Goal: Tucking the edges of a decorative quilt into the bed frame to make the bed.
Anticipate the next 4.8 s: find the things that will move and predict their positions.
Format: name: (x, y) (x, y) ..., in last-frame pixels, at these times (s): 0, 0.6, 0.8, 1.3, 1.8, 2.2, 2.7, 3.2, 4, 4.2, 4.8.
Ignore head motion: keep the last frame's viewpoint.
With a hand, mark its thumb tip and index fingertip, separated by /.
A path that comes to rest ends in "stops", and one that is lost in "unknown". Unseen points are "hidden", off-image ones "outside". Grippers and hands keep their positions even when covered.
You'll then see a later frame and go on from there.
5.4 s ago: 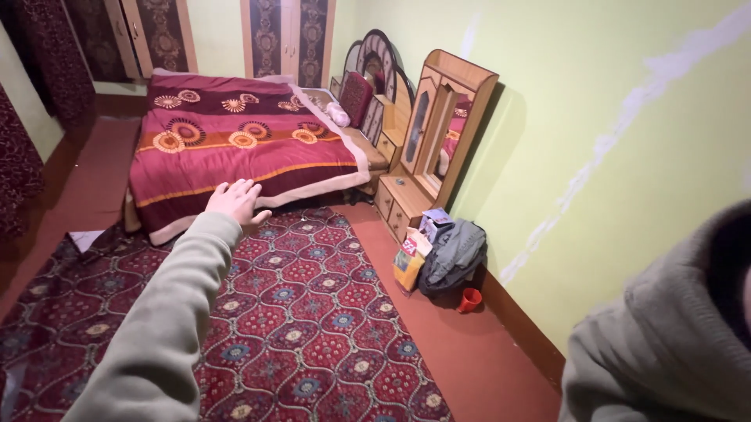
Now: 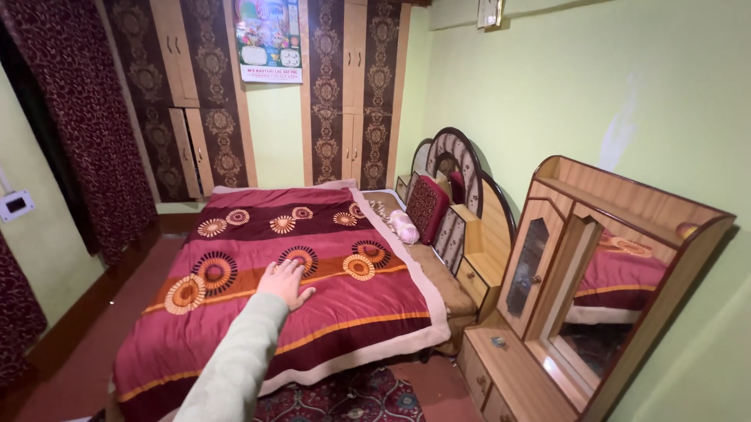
pink and maroon patterned quilt: (282, 272) (282, 272) (282, 272) (282, 272) (282, 272) (282, 272) (282, 272) (282, 272) (282, 272) (282, 272) (328, 296)
left hand: (314, 286)/(304, 264) (314, 290)/(304, 268) (315, 297)/(303, 275) (283, 316)/(271, 293) (275, 373)/(269, 345) (330, 348)/(325, 323) (358, 325)/(351, 307) (356, 306)/(350, 290) (369, 338)/(360, 326) (368, 335)/(365, 326) (370, 333)/(372, 334)

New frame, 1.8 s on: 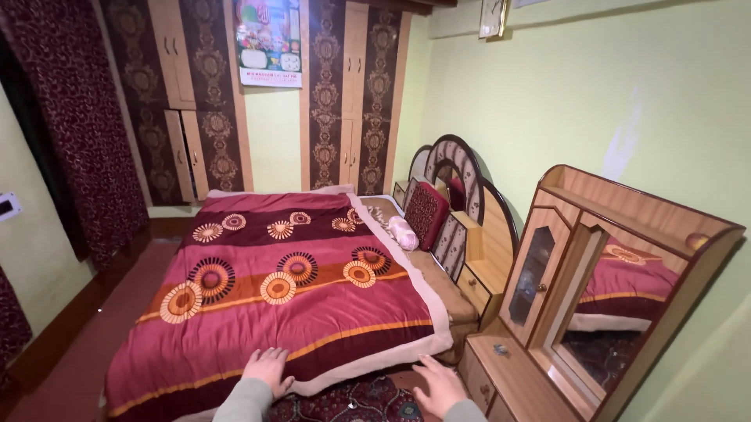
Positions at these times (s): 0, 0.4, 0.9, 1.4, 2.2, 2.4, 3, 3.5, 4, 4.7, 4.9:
pink and maroon patterned quilt: (279, 275) (279, 275) (279, 275) (279, 275) (279, 275) (279, 275) (330, 304) (324, 293) (315, 277) (301, 268) (304, 268)
left hand: (293, 382)/(286, 353) (346, 357)/(339, 331) (369, 334)/(362, 316) (363, 315)/(356, 298) (373, 347)/(364, 335) (371, 344)/(368, 335) (373, 342)/(375, 343) (383, 351)/(381, 352) (384, 356)/(383, 357) (361, 358)/(359, 353) (362, 360)/(356, 355)
right hand: (414, 391)/(412, 369) (429, 354)/(422, 337) (434, 330)/(425, 317) (417, 308)/(409, 296) (404, 338)/(393, 332) (404, 336)/(394, 327) (406, 338)/(406, 337) (415, 334)/(415, 332) (418, 340)/(419, 339) (406, 341)/(407, 340) (404, 336)/(405, 335)

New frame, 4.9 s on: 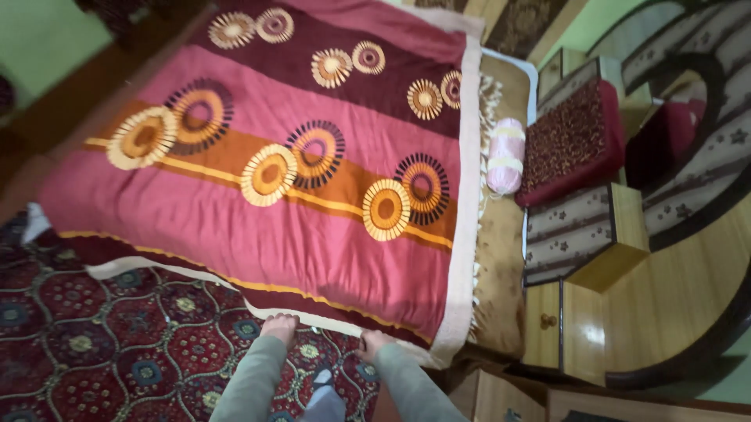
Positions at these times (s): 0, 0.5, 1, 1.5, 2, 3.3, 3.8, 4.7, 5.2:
pink and maroon patterned quilt: (293, 158) (280, 179) (220, 194) (198, 170) (185, 138) (296, 140) stops
left hand: (295, 338)/(294, 324) (235, 365)/(233, 350) (65, 415)/(61, 409) (6, 368)/(8, 363) outside (284, 277)/(304, 244) (372, 237)/(381, 211) (485, 80)/(489, 55) (481, 61)/(471, 51)
right hand: (358, 354)/(361, 353) (308, 361)/(310, 357) (152, 393)/(160, 387) (116, 347)/(126, 345) (96, 288)/(110, 289) (383, 311)/(400, 305) (448, 245)/(456, 240) (552, 113)/(546, 111) (561, 71)/(552, 73)

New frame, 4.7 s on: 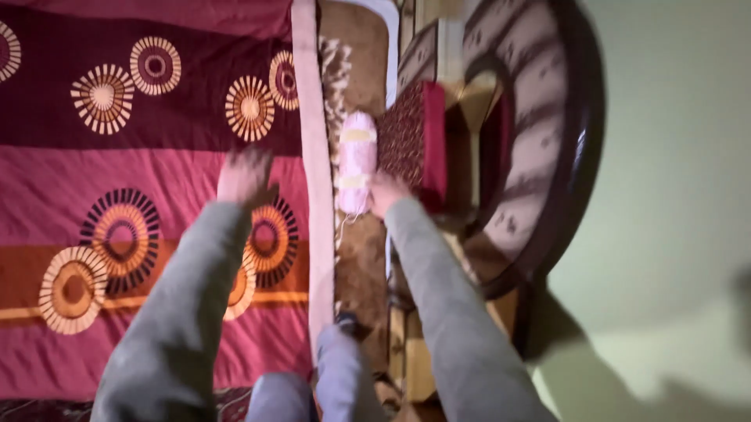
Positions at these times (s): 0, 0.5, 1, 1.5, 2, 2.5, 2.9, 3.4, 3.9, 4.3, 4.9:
pink and maroon patterned quilt: (147, 182) (147, 182) (147, 182) (147, 182) (147, 182) (147, 182) (147, 182) (147, 182) (288, 100) (252, 107) (256, 100)
left hand: (278, 190)/(272, 157) (268, 162)/(257, 141) (250, 70)/(242, 60) (256, 12)/(238, 1) outside outside (316, 17)/(301, 34) (312, 48)/(299, 48) (306, 64)/(301, 66) (303, 43)/(298, 52) (337, 35)/(324, 41)
right hand: (369, 197)/(368, 186) (366, 151)/(362, 143) (329, 63)/(325, 58) outside outside outside outside (318, 14)/(297, 23) (316, 23)/(299, 30) outside/(295, 3) outside

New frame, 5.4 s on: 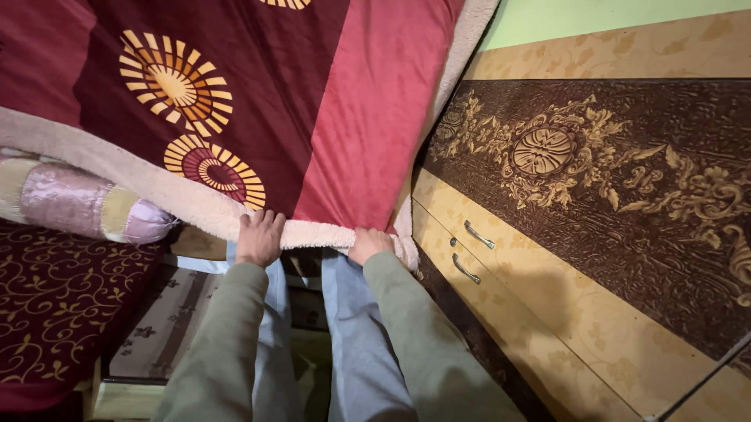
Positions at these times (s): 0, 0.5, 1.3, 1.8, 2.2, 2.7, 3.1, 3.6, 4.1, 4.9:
pink and maroon patterned quilt: (229, 100) (233, 101) (212, 112) (178, 115) (204, 137) (200, 139) (210, 75) stops
left hand: (276, 234)/(279, 224) (276, 219)/(253, 211) (309, 250)/(304, 237) (293, 228)/(289, 221) (271, 229)/(276, 226) (276, 231)/(278, 227) (303, 238)/(306, 233) (292, 198)/(296, 195) (317, 153)/(311, 152) (386, 21)/outside
right hand: (351, 247)/(359, 239) (352, 245)/(357, 236) (352, 168)/(357, 171) (294, 168)/(293, 154) (320, 167)/(329, 162) (318, 168)/(315, 163) (333, 194)/(335, 187) (347, 153)/(347, 147) (414, 82)/(414, 71) outside

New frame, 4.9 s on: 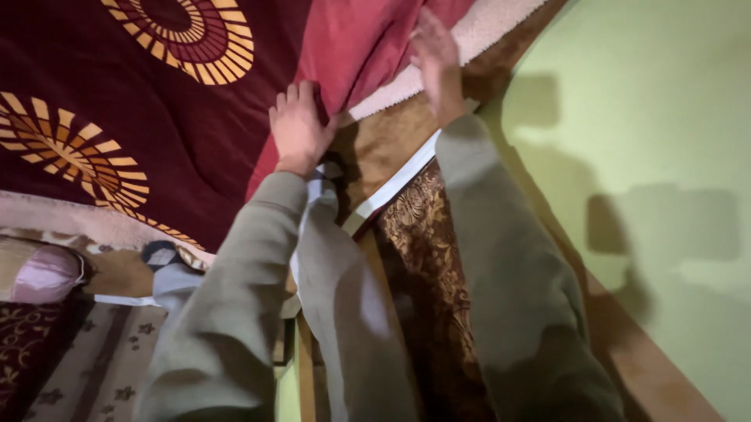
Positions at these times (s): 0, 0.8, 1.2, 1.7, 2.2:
left hand: (339, 123)/(316, 93) (165, 125)/(145, 34) (36, 109)/(22, 11) outside outside
right hand: (411, 35)/(421, 12) (293, 125)/(315, 96) (281, 156)/(307, 139) (317, 124)/(339, 127) (416, 70)/(424, 102)

